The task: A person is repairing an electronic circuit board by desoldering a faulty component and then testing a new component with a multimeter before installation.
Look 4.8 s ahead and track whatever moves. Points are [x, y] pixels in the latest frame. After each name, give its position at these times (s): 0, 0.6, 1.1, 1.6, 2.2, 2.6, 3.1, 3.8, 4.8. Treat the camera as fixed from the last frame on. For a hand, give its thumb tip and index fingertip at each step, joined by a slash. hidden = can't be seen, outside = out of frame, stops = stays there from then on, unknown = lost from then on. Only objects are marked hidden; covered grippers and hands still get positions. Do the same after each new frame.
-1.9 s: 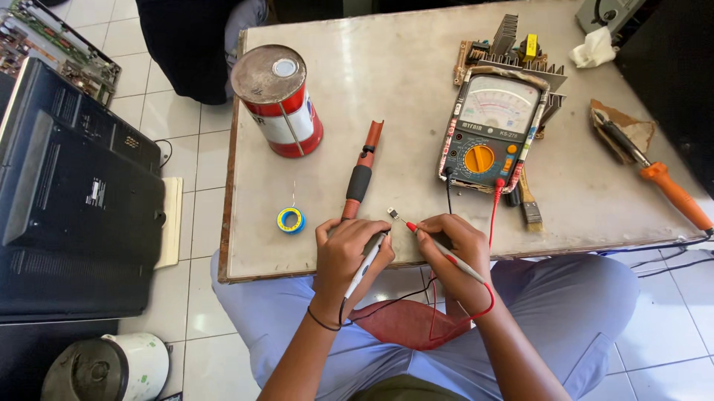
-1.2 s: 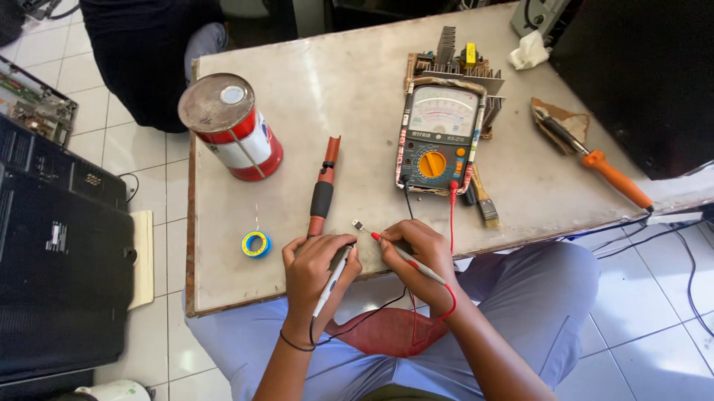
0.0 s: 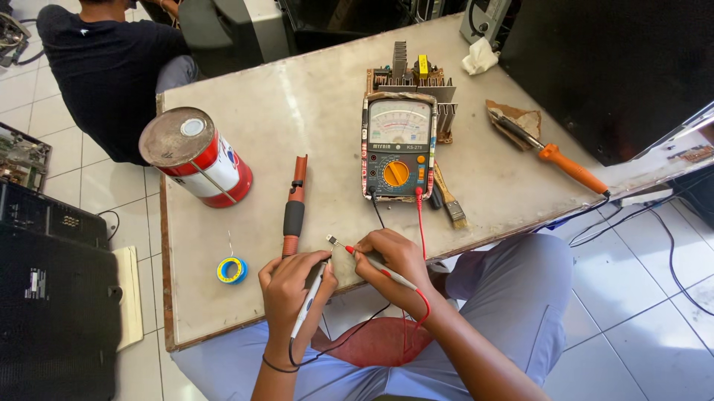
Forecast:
red-tipped test probe: [380, 268] [383, 274] [459, 199] [412, 174] [409, 172] [409, 171] [407, 173] [504, 95] [411, 178]
black-tipped test probe: [308, 300] [299, 298] [290, 300] [293, 302] [293, 299] [289, 302] [291, 303] [287, 306] [295, 305]
left hand: [330, 267]/[332, 256] [327, 267]/[329, 255] [318, 270]/[323, 254] [322, 270]/[326, 257] [321, 268]/[325, 254] stops
right hand: [359, 256]/[362, 259] [357, 260]/[356, 258] [435, 175]/[428, 173] [401, 175]/[412, 173] [398, 177]/[408, 168] [397, 175]/[408, 172] [405, 175]/[403, 172] [439, 99]/[445, 89] [403, 186]/[392, 188]

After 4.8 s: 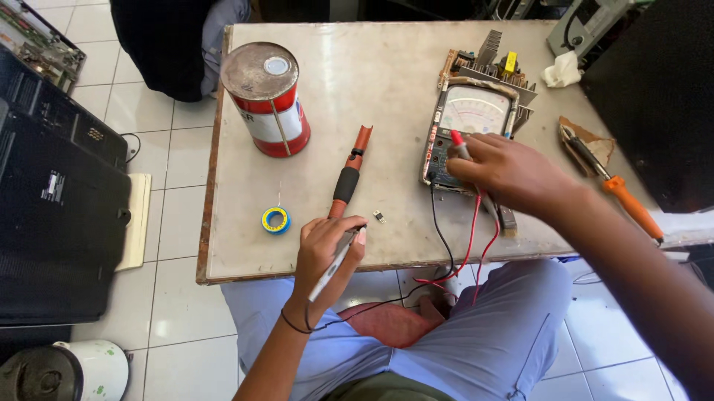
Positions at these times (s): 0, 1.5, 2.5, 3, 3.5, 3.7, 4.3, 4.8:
red-tipped test probe: [474, 173] [432, 259] [430, 259] [429, 259] [430, 255] stops
black-tipped test probe: [334, 267] [356, 280] [357, 280] [357, 280] [361, 282] [365, 283] [371, 284] [372, 282]
left hand: [364, 237]/[369, 222] [386, 250]/[379, 235] [379, 244]/[378, 233] [379, 244]/[379, 234] [380, 241]/[380, 234] [380, 239]/[377, 236] [385, 243]/[382, 242] [385, 243]/[382, 240]
right hand: [462, 179]/[453, 178] [409, 241]/[407, 235] stops

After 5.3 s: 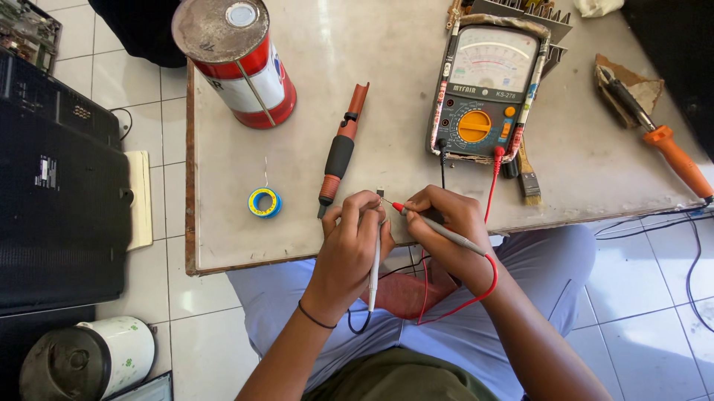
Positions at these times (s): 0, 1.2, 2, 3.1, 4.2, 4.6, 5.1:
red-tipped test probe: [440, 228] [439, 229] [439, 229] [438, 229] [438, 230] [438, 230] [439, 271]
left hand: [387, 220]/[385, 219] [386, 222]/[384, 219] [386, 221]/[384, 221] [386, 222]/[385, 223] [385, 221]/[385, 222] [385, 221]/[384, 223] [366, 219]/[359, 209]
right hand: [409, 213]/[410, 215] [410, 213]/[410, 215] [409, 212]/[411, 213] [407, 213]/[411, 216] [408, 214]/[411, 215] [407, 214]/[412, 215] [404, 264]/[410, 245]

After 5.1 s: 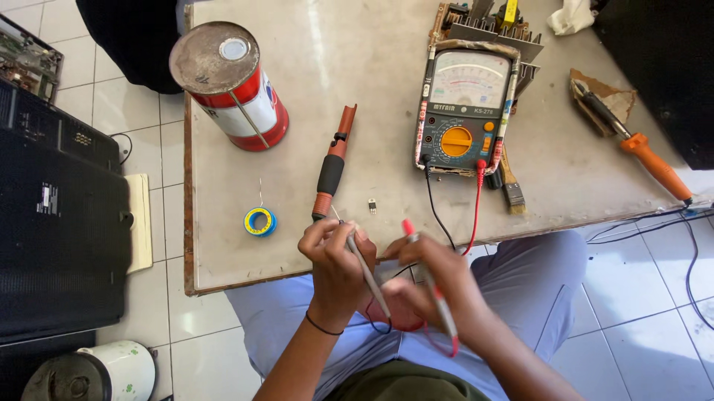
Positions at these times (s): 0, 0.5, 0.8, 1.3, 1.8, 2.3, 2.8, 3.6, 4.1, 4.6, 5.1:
analog multimeter with orange dial: [464, 110] [464, 110] [464, 110] [464, 110] [464, 110] [455, 118] [578, 205] [363, 61] [376, 78] stops
red-tipped test probe: [430, 281] [419, 232] [419, 231] [423, 232] [517, 263] [604, 278] [646, 264] [455, 209] [446, 235] [407, 236] [381, 210]
black-tipped test probe: [365, 271] [400, 195] [407, 182] [406, 183] [459, 202] [568, 207] [512, 183] [419, 144] [425, 165] [402, 159] [397, 158]
red desoldering pump with black grip: [331, 172] [331, 172] [331, 172] [331, 172] [331, 172] [331, 172] [331, 172] [331, 172] [346, 157] [295, 153] [280, 173]
left hand: [358, 233]/[351, 223] [388, 215]/[358, 192] [371, 209]/[367, 202] [219, 53]/[223, 51] [330, 100]/[328, 86] [437, 85]/[413, 96] [569, 163]/[533, 157] [345, 25]/[333, 38] [383, 140]/[334, 105] [307, 158]/[293, 122] [406, 245]/[402, 197]
right hand: [396, 276]/[401, 256] [407, 220]/[410, 221] [425, 234]/[407, 196] [416, 229]/[408, 196] [493, 240]/[497, 229] [587, 247]/[590, 244] [620, 231]/[635, 208] [421, 199]/[421, 173] [422, 224]/[422, 191] [414, 210]/[379, 180] [443, 126]/[440, 83]

